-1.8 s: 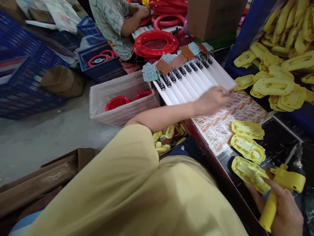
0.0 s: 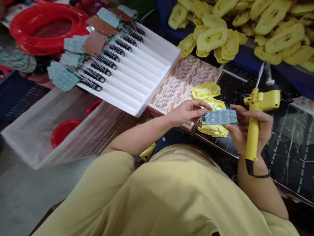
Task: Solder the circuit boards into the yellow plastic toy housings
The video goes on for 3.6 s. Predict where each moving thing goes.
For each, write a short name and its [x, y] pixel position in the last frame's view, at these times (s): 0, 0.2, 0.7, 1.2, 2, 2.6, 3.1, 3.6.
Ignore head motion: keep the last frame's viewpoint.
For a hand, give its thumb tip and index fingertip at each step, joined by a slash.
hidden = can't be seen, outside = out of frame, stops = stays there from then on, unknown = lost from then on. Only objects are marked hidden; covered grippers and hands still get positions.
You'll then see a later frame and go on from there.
yellow soldering gun: [258, 108] [256, 112] [241, 124] [242, 125] [238, 164] [240, 162] [235, 161] [242, 160]
green and brown circuit board: [220, 117] [221, 119] [183, 114] [182, 127] [187, 132] stops
left hand: [215, 111]/[211, 112] [217, 120]/[212, 114] [209, 88]/[200, 94] [201, 115]/[202, 120] [202, 123]/[202, 125] stops
right hand: [221, 126]/[243, 116] [216, 128]/[238, 120] [217, 137]/[224, 128] [215, 134]/[224, 125] [228, 165]/[233, 163] [230, 164]/[236, 165] [226, 162]/[231, 162] [237, 162]/[241, 162]

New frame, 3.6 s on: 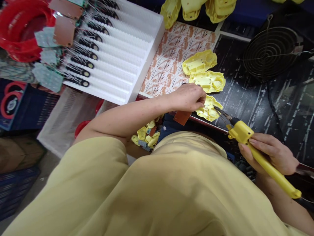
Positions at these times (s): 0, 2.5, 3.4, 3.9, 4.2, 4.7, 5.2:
yellow soldering gun: [247, 139] hidden [272, 107] [251, 118] [243, 117] [253, 119] [258, 118]
green and brown circuit board: hidden hidden [197, 90] [197, 92] [196, 92] [196, 92] [192, 79]
left hand: [198, 103]/[200, 106] [27, 41]/[44, 50] [208, 85]/[212, 88] [205, 87]/[208, 89] [204, 88]/[208, 90] [205, 88]/[210, 89] [206, 64]/[208, 66]

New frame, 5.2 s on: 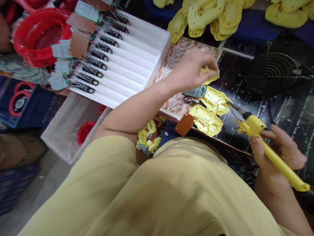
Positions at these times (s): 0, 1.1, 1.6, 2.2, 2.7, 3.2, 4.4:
yellow soldering gun: [258, 134] [252, 131] [247, 128] [257, 121] [238, 102] [241, 104] [267, 109]
yellow plastic housing: [209, 75] [209, 75] [209, 75] [210, 74] [212, 82] [208, 81] [208, 81]
green and brown circuit board: [195, 92] [186, 88] [187, 88] [190, 92] [192, 95] stops
green and brown circuit board: hidden hidden hidden hidden hidden [72, 37] [230, 100]
left hand: [209, 79]/[210, 81] [209, 98]/[211, 101] [210, 99]/[209, 102] [210, 86]/[212, 83] [212, 67]/[216, 70] [94, 36]/[88, 39] [193, 74]/[197, 79]
right hand: [250, 134]/[266, 126] [243, 131]/[251, 127] [241, 128]/[246, 135] [237, 129]/[240, 119] [222, 110]/[225, 107] [224, 109]/[225, 109] [241, 113]/[238, 111]

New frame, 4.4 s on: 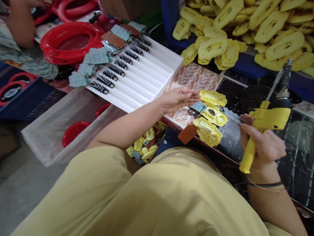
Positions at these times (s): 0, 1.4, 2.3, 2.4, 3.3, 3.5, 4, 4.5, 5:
yellow soldering gun: [261, 126] [230, 92] [252, 126] [248, 125] [249, 121] [247, 122] [249, 120] stops
yellow plastic housing: [213, 98] [215, 98] [219, 104] stops
green and brown circuit board: [232, 115] [193, 101] hidden hidden hidden hidden hidden hidden hidden
left hand: [203, 92]/[204, 96] [205, 95]/[208, 95] [209, 101]/[212, 102] [209, 101]/[212, 102] [208, 102]/[211, 103] [209, 101]/[211, 103] [213, 98]/[215, 101] [214, 98]/[216, 101] [213, 99]/[218, 99]
right hand: [240, 127]/[238, 125] [212, 100]/[218, 94] [245, 126]/[258, 113] [241, 126]/[250, 116] [241, 123]/[250, 117] [241, 122]/[251, 114] [242, 121]/[248, 116] [240, 120]/[246, 120] [241, 119]/[247, 119]

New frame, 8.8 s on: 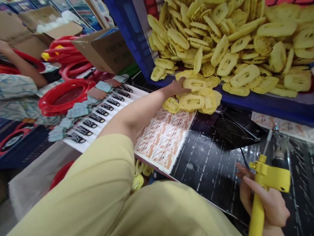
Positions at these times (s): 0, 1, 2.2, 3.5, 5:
yellow soldering gun: [264, 184] [266, 182] [210, 168] [215, 166] [231, 169]
yellow plastic housing: hidden hidden [195, 138] [193, 145] [188, 147]
yellow plastic housing: hidden [195, 116] [179, 120] [182, 117] [182, 117]
yellow plastic housing: [193, 85] [183, 94] [189, 104] stops
yellow plastic housing: hidden [176, 122] [167, 129] stops
left hand: [188, 91]/[183, 78] [187, 116]/[199, 111] [182, 138]/[191, 135] [191, 155]/[198, 144] [96, 102]/[97, 103]
right hand: [241, 176]/[235, 168] [244, 173]/[240, 173] [200, 179]/[199, 172] [203, 181]/[202, 171] [216, 169]/[212, 157]

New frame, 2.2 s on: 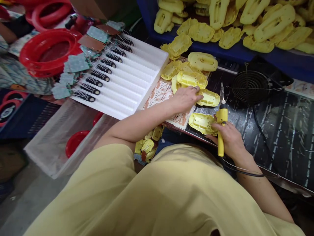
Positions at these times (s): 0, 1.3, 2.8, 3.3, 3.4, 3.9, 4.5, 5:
yellow soldering gun: [221, 123] [226, 120] [242, 122] [230, 120] [228, 121] [236, 125] [248, 149] [237, 144]
green and brown circuit board: hidden hidden [81, 49] [150, 84] [161, 91] [169, 99] [179, 107] [179, 107]
yellow plastic housing: [207, 98] [205, 105] [202, 104] stops
left hand: [192, 99]/[200, 98] [201, 115]/[208, 107] [93, 52]/[94, 55] [152, 59]/[155, 62] [174, 74]/[175, 75] [199, 114]/[201, 116] [201, 116]/[200, 118] [202, 116]/[199, 119]
right hand: [210, 133]/[211, 126] [212, 134]/[213, 125] [226, 125]/[224, 113] [211, 135]/[215, 126] [209, 135]/[213, 127] [215, 128]/[218, 127] [239, 150]/[248, 143] [229, 144]/[236, 149]

